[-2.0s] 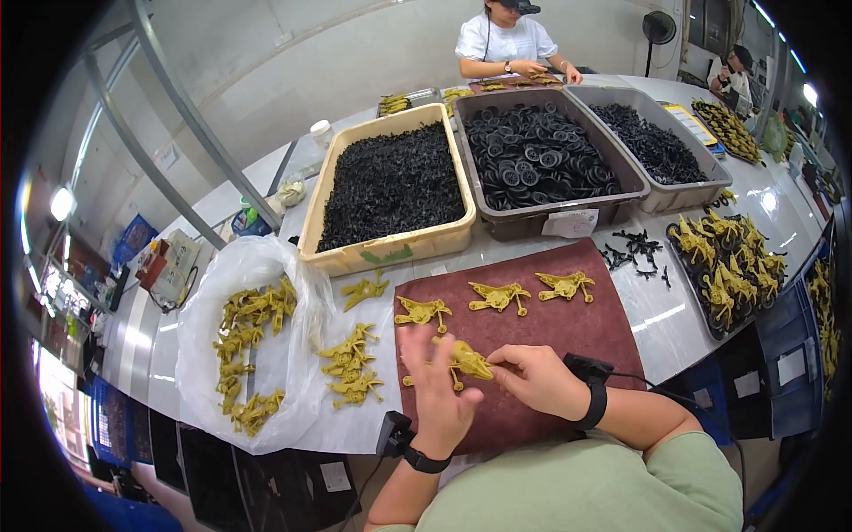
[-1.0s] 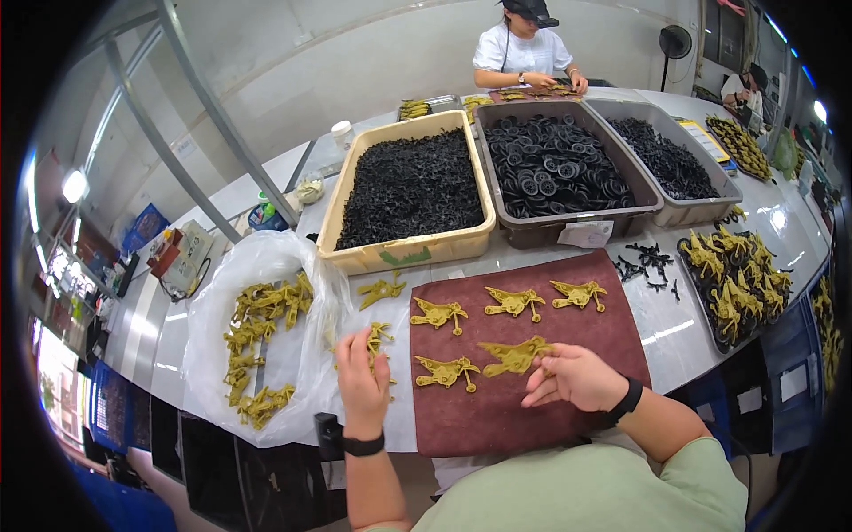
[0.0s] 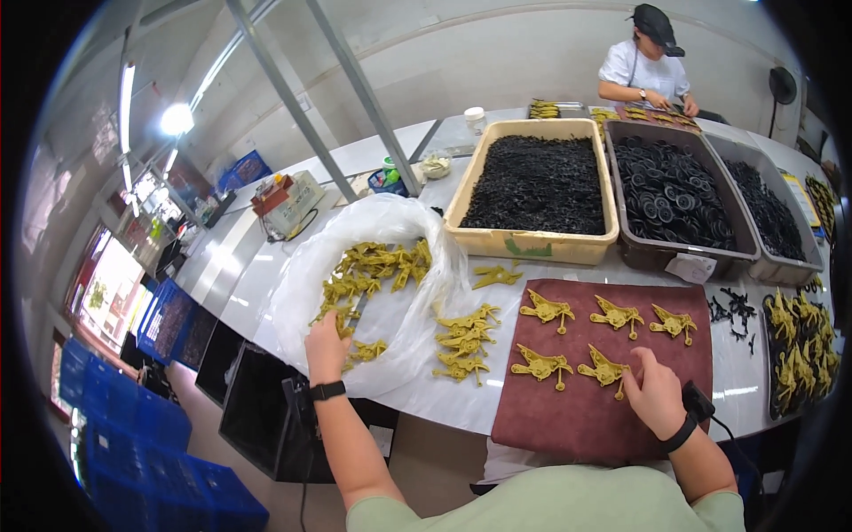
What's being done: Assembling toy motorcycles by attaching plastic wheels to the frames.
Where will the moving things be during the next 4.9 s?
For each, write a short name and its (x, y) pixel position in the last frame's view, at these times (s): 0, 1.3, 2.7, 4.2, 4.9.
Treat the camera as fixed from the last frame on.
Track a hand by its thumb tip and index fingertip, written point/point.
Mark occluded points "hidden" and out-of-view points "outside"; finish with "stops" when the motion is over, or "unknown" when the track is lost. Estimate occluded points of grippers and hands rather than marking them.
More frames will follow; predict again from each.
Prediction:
yellow toy motorcycle frame: (338, 327) (588, 406) (674, 375) stops
yellow toy motorcycle frame: hidden hidden (442, 346) (532, 418) (540, 421)
left hand: (349, 342)/(341, 320) (583, 429)/(584, 385) (457, 369)/(425, 328) (409, 338)/(407, 325) (438, 352)/(450, 358)
right hand: (628, 377)/(636, 356) (606, 418)/(592, 417) (582, 404)/(577, 397) (544, 431)/(551, 405) (551, 406)/(545, 394)

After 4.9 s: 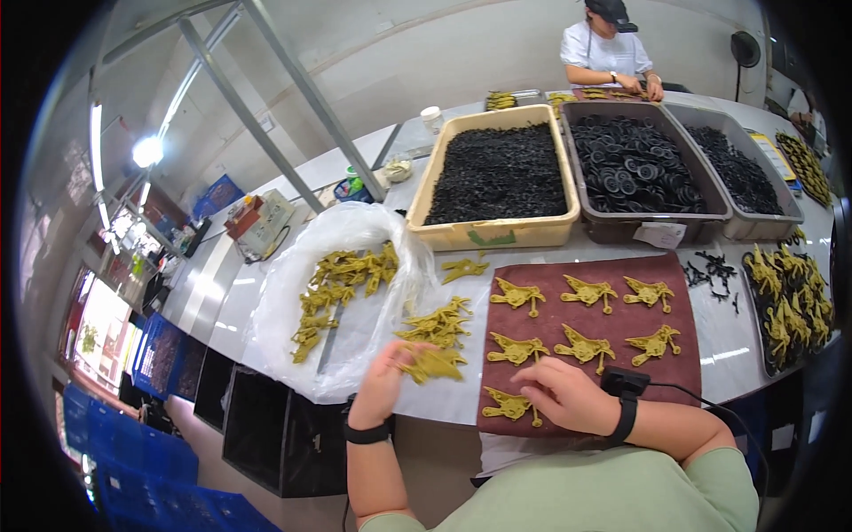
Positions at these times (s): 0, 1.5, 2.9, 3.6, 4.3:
yellow toy motorcycle frame: (433, 363) (575, 391) (586, 402) stops
yellow toy motorcycle frame: hidden hidden (301, 346) (346, 338) (570, 361)
left hand: (409, 351)/(422, 355) (590, 414)/(581, 370) (312, 351)/(299, 343) (346, 337)/(351, 329) (568, 356)/(575, 350)
right hand: (527, 391)/(519, 379) (577, 407)/(571, 399) (614, 402)/(619, 386) (608, 389)/(609, 378) (595, 387)/(595, 371)

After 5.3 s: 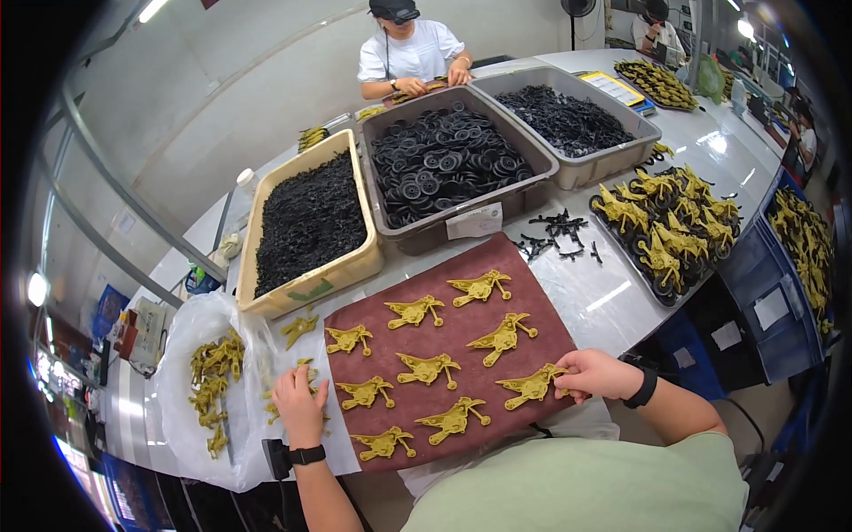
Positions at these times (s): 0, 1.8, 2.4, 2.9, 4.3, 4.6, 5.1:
left hand: (325, 385)/(305, 368) (506, 327)/(491, 293) (508, 327)/(491, 291) (507, 327)/(491, 292) (534, 380)/(516, 337) (534, 379)/(514, 338) (522, 371)/(514, 336)
right hand: (555, 382)/(553, 384) (494, 271)/(486, 269) (490, 275)/(487, 273) (493, 273)/(488, 270) (512, 318)/(509, 312) (510, 319)/(507, 315) (521, 281)/(508, 283)

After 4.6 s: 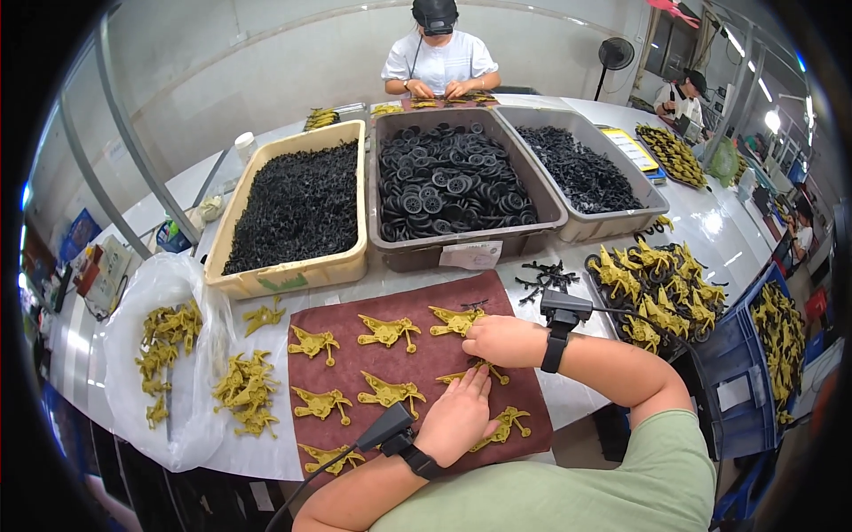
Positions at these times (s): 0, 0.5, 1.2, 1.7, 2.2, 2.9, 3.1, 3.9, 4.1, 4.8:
small black plastic handlebar: hidden hidden (539, 331) (501, 406) (499, 414) (507, 403) stops
small black plastic handlebar: hidden hidden hidden (580, 312) (580, 312) (576, 306) (545, 298) (404, 314) stops
left hand: (496, 421)/(483, 377) (486, 411)/(484, 375) (495, 466)/(505, 432) (493, 466)/(504, 433) (494, 461)/(504, 431) (475, 441)/(485, 410) (422, 385)/(411, 345) (418, 370)/(401, 336) (419, 370)/(400, 337) (411, 369)/(399, 334)
right hand: (483, 357)/(481, 352) (504, 323)/(490, 322) (543, 340)/(543, 328) (515, 406)/(505, 401) (503, 405)/(498, 398) (572, 318)/(586, 318) (542, 308)/(550, 295) (419, 314)/(416, 309) (416, 310)/(417, 308) (515, 274)/(512, 272)

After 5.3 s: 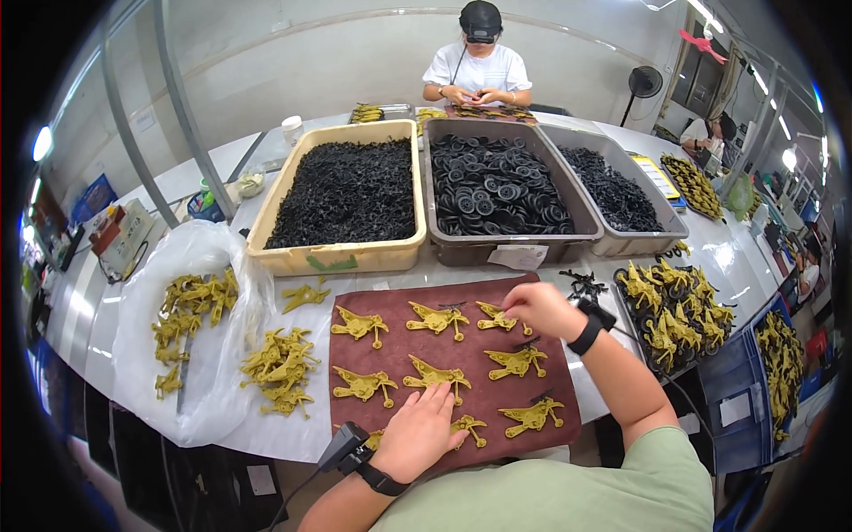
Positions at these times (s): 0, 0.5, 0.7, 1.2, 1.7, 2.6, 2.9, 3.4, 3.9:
small black plastic handlebar: (505, 311) (450, 367) (449, 365) (449, 364) (450, 364) (456, 358) stops
small black plastic handlebar: hidden hidden hidden hidden hidden (557, 302) (464, 403) (455, 416) (457, 414)
left hand: (463, 431)/(450, 394) (462, 427)/(450, 392) (462, 424)/(450, 390) (465, 421)/(451, 389) (462, 419)/(450, 392) (459, 453)/(465, 433) (452, 468)/(457, 446) stops
right hand: (507, 315)/(506, 307) (464, 366)/(462, 362) (461, 366)/(460, 360) (460, 369)/(463, 361) (459, 368)/(459, 365) (560, 308)/(563, 300) (473, 408)/(465, 399) (469, 414)/(465, 411) (474, 411)/(468, 408)

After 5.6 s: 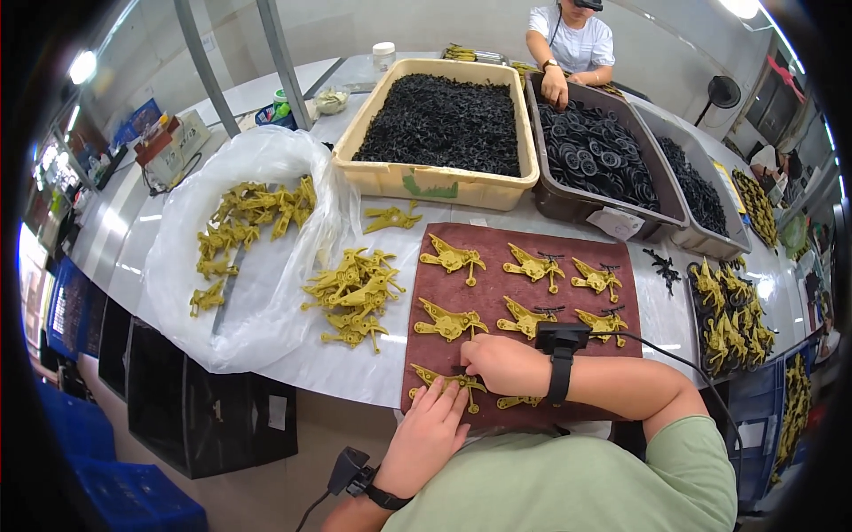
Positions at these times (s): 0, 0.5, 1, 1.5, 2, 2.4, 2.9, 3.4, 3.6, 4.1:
small black plastic handlebar: hidden hidden hidden (652, 275) (608, 256) (465, 300) (461, 309) (454, 310) (456, 308) (462, 308)
left hand: (465, 428)/(464, 392) (467, 424)/(466, 388) (461, 405)/(464, 384) (460, 380)/(462, 361) (471, 372)/(456, 332) (475, 368)/(456, 326) (477, 368)/(458, 326) (477, 366)/(457, 322) (474, 366)/(453, 325) (464, 367)/(449, 323)
right hand: (473, 371)/(470, 366) (473, 372)/(470, 362) (648, 255)/(642, 247) (651, 280)/(653, 274) (607, 258)/(606, 249) (476, 304)/(469, 295) (474, 314)/(469, 304) (464, 312)/(463, 302) (467, 314)/(467, 306) (628, 257)/(621, 253)

